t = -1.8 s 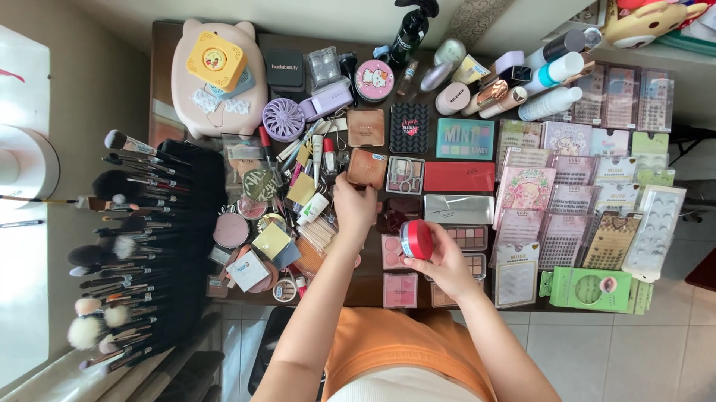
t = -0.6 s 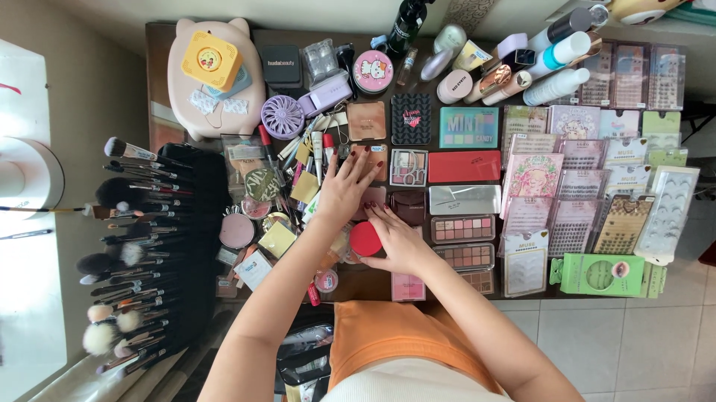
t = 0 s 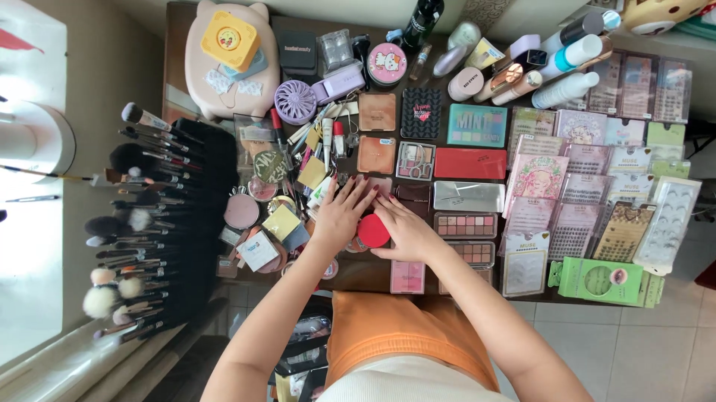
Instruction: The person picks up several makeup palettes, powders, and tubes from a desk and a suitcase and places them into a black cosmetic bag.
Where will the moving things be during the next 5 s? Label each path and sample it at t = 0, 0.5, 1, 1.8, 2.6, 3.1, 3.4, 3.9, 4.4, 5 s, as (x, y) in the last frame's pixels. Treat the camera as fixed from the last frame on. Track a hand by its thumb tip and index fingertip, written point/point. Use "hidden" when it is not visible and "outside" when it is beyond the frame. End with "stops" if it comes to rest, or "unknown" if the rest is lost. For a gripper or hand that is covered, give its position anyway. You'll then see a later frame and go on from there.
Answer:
round jar with red lid: (374, 230) (377, 232) (412, 251) (375, 240) (367, 237) (372, 257) (373, 270) (377, 275) stops
black square powder box: (296, 51) (296, 51) (296, 51) (296, 51) (297, 39) (298, 31) (384, 184) (381, 245) (380, 238) (380, 238)
left hand: (357, 218)/(375, 190) (360, 214)/(370, 192) (368, 246)/(371, 233) (344, 244)/(353, 235) (314, 82)/(318, 32) (307, 68)/(315, 13) (392, 206)/(392, 159) (375, 263)/(389, 229) (399, 279)/(395, 252) (400, 280)/(399, 255)
right hand: (370, 255)/(373, 211) (377, 258)/(377, 216) (404, 272)/(412, 235) (377, 258)/(378, 227) (364, 251)/(371, 220) (371, 274)/(376, 241) (378, 287)/(375, 254) (411, 281)/(409, 258) stops

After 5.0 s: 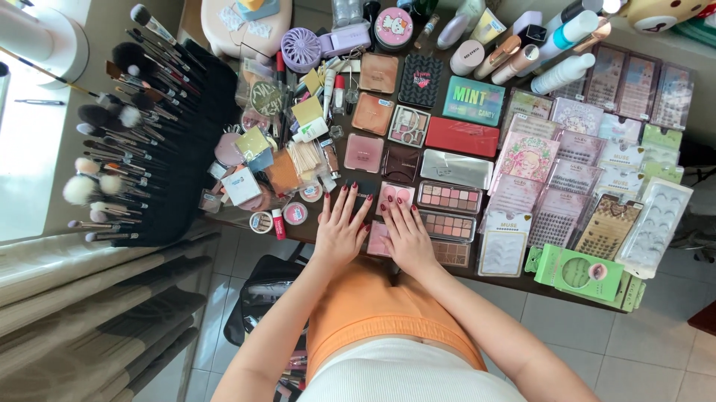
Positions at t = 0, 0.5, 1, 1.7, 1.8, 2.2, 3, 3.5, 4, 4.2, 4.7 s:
pale blue-white square box: (241, 185) (241, 185) (241, 185) (246, 179) (252, 177) (257, 181) (257, 175) (246, 182) stops
bunch of white and dark makeup pencils: hidden hidden hidden hidden hidden hidden (322, 86) (326, 73) (317, 99) (291, 114) (260, 112)
left hand: (370, 225)/(372, 197) (371, 229)/(371, 199) (277, 256)/(255, 250) (219, 204)/(214, 196) (213, 200)/(208, 190) (212, 185)/(204, 173) (232, 169)/(226, 147) (285, 125)/(282, 119) (265, 94)/(271, 103) (279, 116)/(293, 114) (269, 119)/(269, 119)
right hand: (379, 236)/(382, 208) (379, 237)/(381, 209) (400, 214)/(403, 198) (246, 185)/(239, 168) (234, 189)/(240, 160) (227, 194)/(238, 162) (331, 92)/(336, 80) (320, 86)/(333, 83) (311, 102)/(313, 94) (283, 126)/(290, 115) (296, 57)/(301, 61)

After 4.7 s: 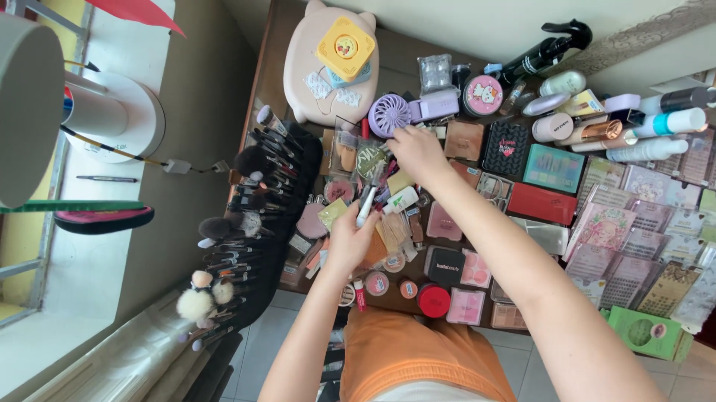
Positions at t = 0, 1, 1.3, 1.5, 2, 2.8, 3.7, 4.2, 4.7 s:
bunch of white and dark makeup pencils: (366, 205) (359, 196) (391, 219) (386, 238) (343, 271) (340, 271) (361, 354) (411, 389) outside
light blue makeup pencil: hidden (430, 174) (429, 223) (424, 249) (412, 186) (400, 169) (447, 156) (450, 384) (436, 401)
black pen with red cap: (365, 133) (365, 133) (365, 133) (365, 133) (365, 133) (373, 160) (367, 354) (418, 380) outside
small clear tube with red cap: (426, 162) (426, 162) (426, 162) (426, 162) (426, 162) hidden (433, 159) (428, 377) hidden
left hand: (379, 215)/(373, 211) (381, 200)/(372, 188) (422, 226)/(410, 228) (417, 241)/(406, 247) (346, 244)/(356, 258) (357, 263)/(360, 272) (382, 340)/(377, 345) (419, 372)/(420, 367) outside
right hand: (391, 138)/(395, 142) (428, 187)/(431, 176) (420, 238)/(413, 233) (412, 265)/(409, 270) (394, 191)/(393, 188) (380, 192)/(387, 188) (432, 170)/(442, 170) outside/(441, 398) outside

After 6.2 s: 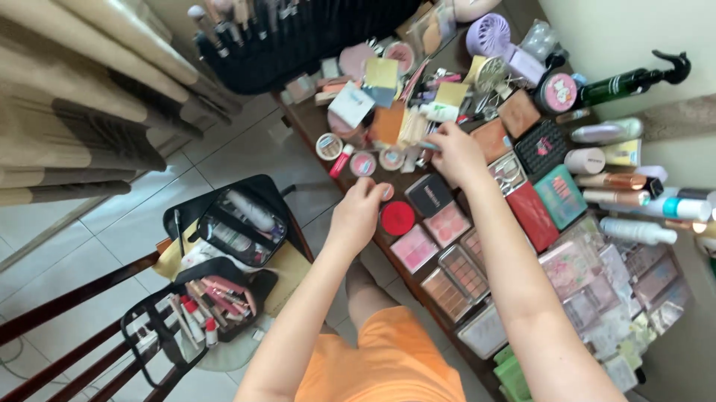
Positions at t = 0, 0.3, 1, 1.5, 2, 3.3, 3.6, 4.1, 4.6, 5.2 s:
light blue makeup pencil: (431, 145) (429, 150) (426, 164) (324, 240) (284, 298) (461, 152) (434, 180) (413, 120) (475, 74) (473, 90)
small brown makeup tube: (425, 155) (424, 152) (420, 159) (292, 257) hidden hidden hidden hidden hidden hidden
round green patterned puff in packet: (491, 75) (491, 75) (491, 75) (491, 75) (491, 75) (491, 75) (491, 75) (486, 78) (499, 84) (531, 131)
left hand: (376, 202)/(385, 190) (390, 189)/(386, 172) (379, 193)/(384, 182) (285, 267)/(290, 254) (215, 327)/(188, 331) (405, 182)/(405, 163) (449, 199)/(451, 189) (427, 136)/(423, 127) (455, 121)/(464, 70) (460, 119)/(453, 91)
right hand: (436, 154)/(425, 143) (433, 163)/(428, 146) (412, 178)/(409, 163) (306, 254)/(304, 237) (289, 313)/(281, 313) (454, 168)/(450, 154) (447, 218)/(449, 168) (492, 96)/(493, 55) (501, 88)/(510, 69) (528, 114)/(539, 114)

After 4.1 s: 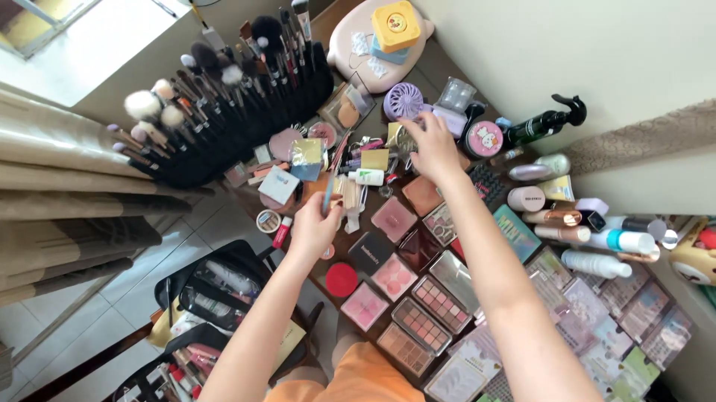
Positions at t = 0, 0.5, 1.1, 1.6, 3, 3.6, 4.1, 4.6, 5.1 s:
light blue makeup pencil: (328, 195) (390, 141) (394, 152) (353, 103) hidden hidden hidden hidden hidden
round green patterned puff in packet: (407, 138) (420, 143) (451, 185) (435, 197) outside outside outside outside outside
small white bottle with green label: (368, 176) hidden hidden (355, 136) outside hidden hidden hidden hidden
small yellow packet: (375, 160) (375, 160) (382, 161) (358, 124) hidden hidden hidden hidden hidden
left hand: (342, 208)/(340, 199) (381, 183)/(377, 140) (387, 180)/(376, 156) (375, 147)/(368, 136) outside outside outside outside outside
right hand: (413, 156)/(402, 123) (419, 147)/(421, 132) (437, 174)/(451, 170) (428, 180)/(433, 175) outside/(274, 398) outside outside outside outside

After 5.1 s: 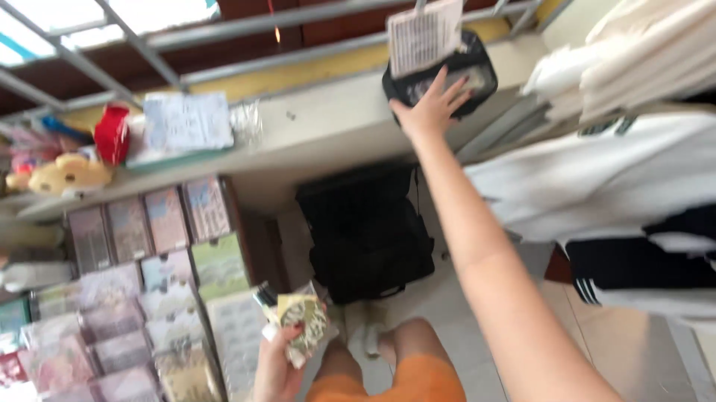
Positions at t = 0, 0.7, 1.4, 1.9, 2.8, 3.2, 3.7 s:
round green patterned puff in packet: (304, 325) (403, 248) (411, 268) (415, 277) (405, 305) (401, 319) (376, 288)
small white bottle with green label: hidden (376, 249) (406, 272) (405, 277) (402, 352) (382, 317) hidden
small yellow packet: hidden (376, 237) (408, 264) (407, 269) (392, 296) (385, 309) (366, 280)
black cosmetic bag with clear lid: (441, 80) (451, 158) (396, 243) (398, 249) (410, 303) (412, 282) (391, 250)
stack of pink eyelash boxes: hidden hidden hidden hidden (397, 305) (401, 277) (363, 242)
left hand: (300, 332)/(304, 304) (401, 258)/(392, 243) (405, 278)/(405, 250) (413, 283)/(410, 269) (410, 359)/(411, 346) (393, 325)/(393, 297) (381, 286)/(370, 277)
right hand: (391, 102)/(446, 68) (484, 177)/(479, 159) (408, 241)/(405, 236) (418, 258)/(427, 253) (407, 259)/(398, 264) (391, 268)/(385, 272) (412, 263)/(407, 265)

